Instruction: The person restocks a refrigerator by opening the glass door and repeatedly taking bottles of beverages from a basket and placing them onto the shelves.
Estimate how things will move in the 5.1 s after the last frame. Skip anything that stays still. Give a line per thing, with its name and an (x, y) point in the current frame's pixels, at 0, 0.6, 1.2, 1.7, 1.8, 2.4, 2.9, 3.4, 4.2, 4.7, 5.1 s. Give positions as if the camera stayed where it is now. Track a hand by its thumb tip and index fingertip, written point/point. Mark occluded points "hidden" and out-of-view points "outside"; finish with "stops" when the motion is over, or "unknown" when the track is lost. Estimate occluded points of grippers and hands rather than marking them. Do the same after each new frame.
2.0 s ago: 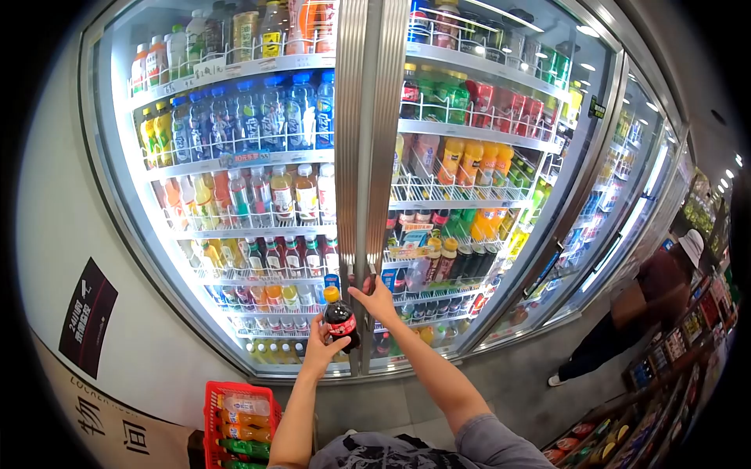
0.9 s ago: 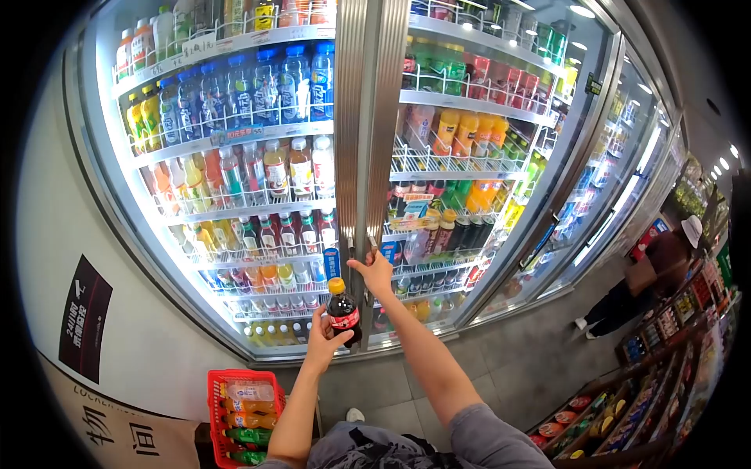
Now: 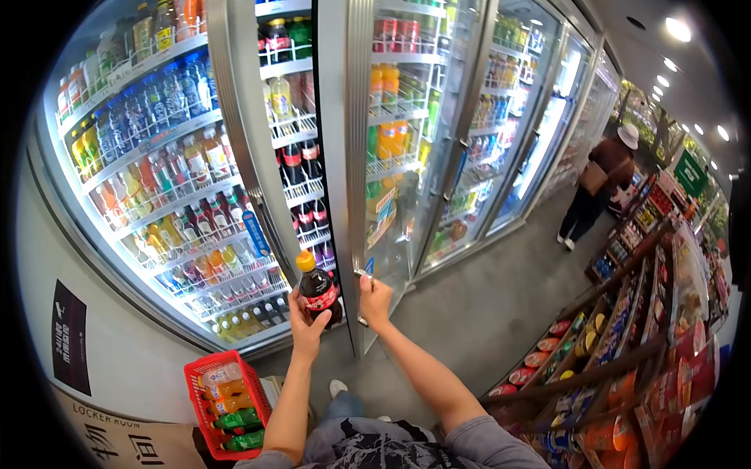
small cola bottle with yellow cap: (318, 292) (449, 312) (500, 296) (439, 269) (420, 252) (340, 155) (352, 119) (315, 38) (263, 26) (259, 37) (262, 41)
glass refrigerator door: (399, 164) (500, 204) (535, 176) stops
left hand: (329, 311)/(304, 284) (452, 333)/(434, 298) (499, 315)/(487, 285) (433, 278)/(427, 265) (415, 260)/(408, 249) (337, 163)/(329, 158) (348, 125)/(339, 119) (306, 45)/(299, 44) (268, 30)/(259, 28) (266, 44)/(255, 41) (278, 52)/(262, 45)
right hand: (361, 274)/(365, 292) (510, 301)/(492, 314) (515, 304)/(516, 294) (454, 272)/(451, 262) (435, 256)/(433, 246) (353, 155)/(350, 151) (365, 123)/(365, 119) (316, 54)/(328, 35) (270, 36)/(275, 21) (267, 44)/(268, 39) (280, 53)/(277, 43)

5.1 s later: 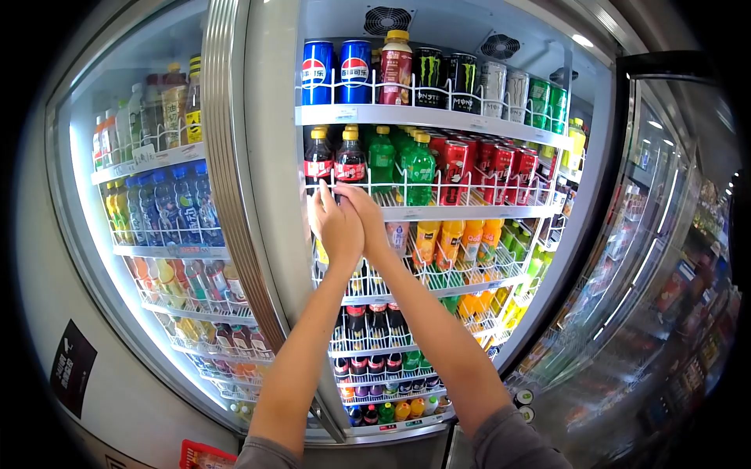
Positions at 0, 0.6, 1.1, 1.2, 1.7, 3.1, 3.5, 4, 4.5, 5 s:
left hand: (341, 200)/(319, 182) (411, 340)/(414, 326) (405, 464)/(411, 449) outside/(403, 462) outside/(278, 460) (189, 450)/(186, 440) outside outside outside outside
right hand: (342, 207)/(339, 188) (443, 361)/(452, 346) outside/(459, 466) outside outside (184, 429)/(187, 434) outside (167, 454)/(169, 460) (195, 456)/(194, 456) (213, 467)/(218, 463)

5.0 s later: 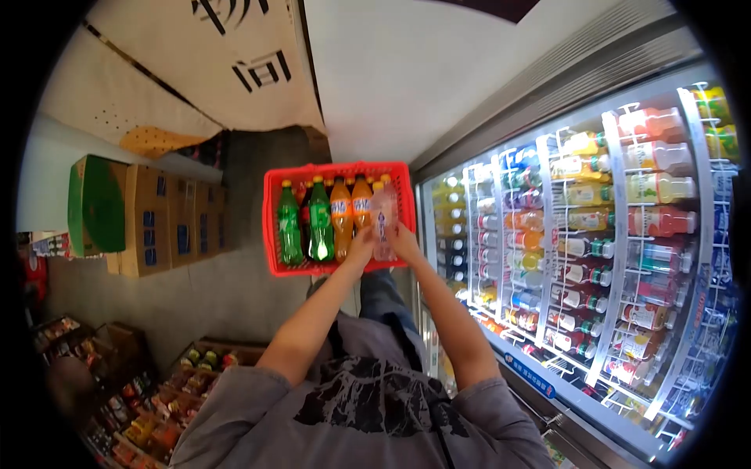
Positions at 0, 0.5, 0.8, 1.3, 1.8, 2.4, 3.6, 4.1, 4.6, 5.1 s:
glass refrigerator door: (569, 455) (569, 455) (569, 455) (569, 455) (569, 455) (569, 455) outside outside outside outside
pale pink soda water bottle: (384, 220) (380, 225) (361, 222) (334, 220) (413, 282) (493, 429) (514, 420) (510, 422) (463, 459) outside
left hand: (376, 235)/(375, 227) (374, 236)/(375, 232) (355, 237)/(350, 226) (318, 246)/(320, 224) (383, 319)/(395, 285) (466, 454)/(492, 428) (486, 440)/(514, 425) (481, 441)/(510, 427) outside/(462, 464) outside
right hand: (385, 228)/(390, 227) (379, 231)/(386, 232) (357, 234)/(367, 228) (324, 245)/(337, 227) (395, 325)/(413, 291) (467, 456)/(497, 441) (544, 435)/(529, 435) (532, 444)/(517, 443) outside outside

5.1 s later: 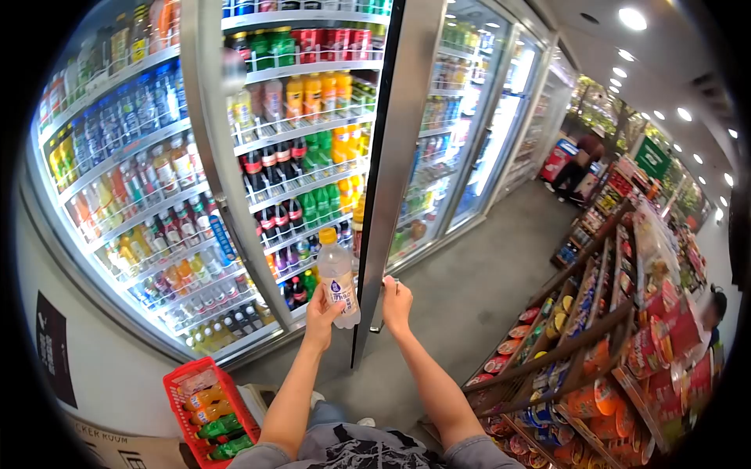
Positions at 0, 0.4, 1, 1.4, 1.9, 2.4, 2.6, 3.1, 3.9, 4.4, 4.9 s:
glass refrigerator door: (385, 176) (456, 176) (487, 155) stops
pale pink soda water bottle: (338, 280) (403, 273) (403, 262) (335, 207) (301, 163) (313, 146) (306, 124) (288, 89) (283, 101) stops
left hand: (344, 304)/(336, 280) (404, 297)/(398, 272) (399, 277)/(394, 262) (335, 221)/(334, 216) (299, 173)/(301, 169) (312, 159)/(307, 150) (303, 138)/(299, 127) (284, 101)/(277, 87) (282, 110)/(274, 105) (284, 116)/(271, 100) (300, 140)/(289, 120)
right hand: (388, 276)/(385, 292) (477, 279)/(473, 282) (408, 273)/(412, 259) (343, 213)/(344, 203) (308, 167)/(310, 161) (319, 155)/(322, 144) (310, 134)/(315, 121) (291, 101)/(296, 87) (286, 107)/(290, 101) (294, 110)/(298, 98) (306, 136)/(312, 125)

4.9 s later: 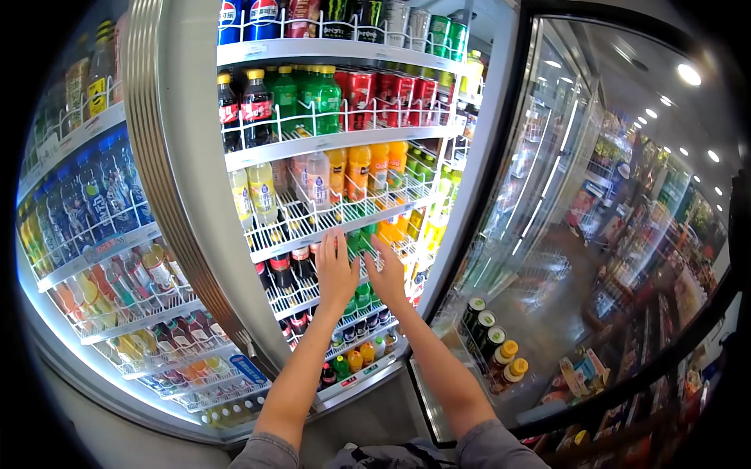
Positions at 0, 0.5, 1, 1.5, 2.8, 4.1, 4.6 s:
left hand: (356, 259)/(339, 230) (388, 341)/(369, 317) (295, 455)/(272, 443) outside unknown
right hand: (368, 257)/(375, 239) (408, 333)/(418, 304) (293, 432)/(284, 432) (196, 468)/outside unknown

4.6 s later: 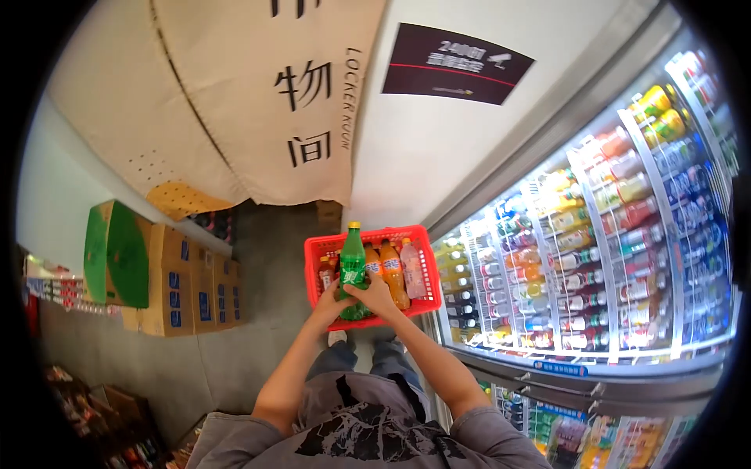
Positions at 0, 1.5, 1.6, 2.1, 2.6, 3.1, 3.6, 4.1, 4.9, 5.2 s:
glass refrigerator door: (575, 434) (575, 434) (575, 434) (609, 450) (600, 448) outside outside hidden hidden hidden
green Sprite bottle: (352, 272) (562, 417) (562, 415) (553, 401) (544, 401) (532, 453) outside outside outside (550, 465)
left hand: (357, 298)/(348, 277) (543, 443)/(563, 417) (542, 440)/(561, 415) (533, 426)/(553, 399) (524, 423)/(545, 401) outside/(526, 458) outside outside outside/(539, 466) outside/(550, 460)
right hand: (346, 289)/(363, 273) (568, 444)/(570, 431) (575, 435)/(578, 426) (588, 398)/(573, 402) (565, 415)/(551, 422) outside outside outside outside outside

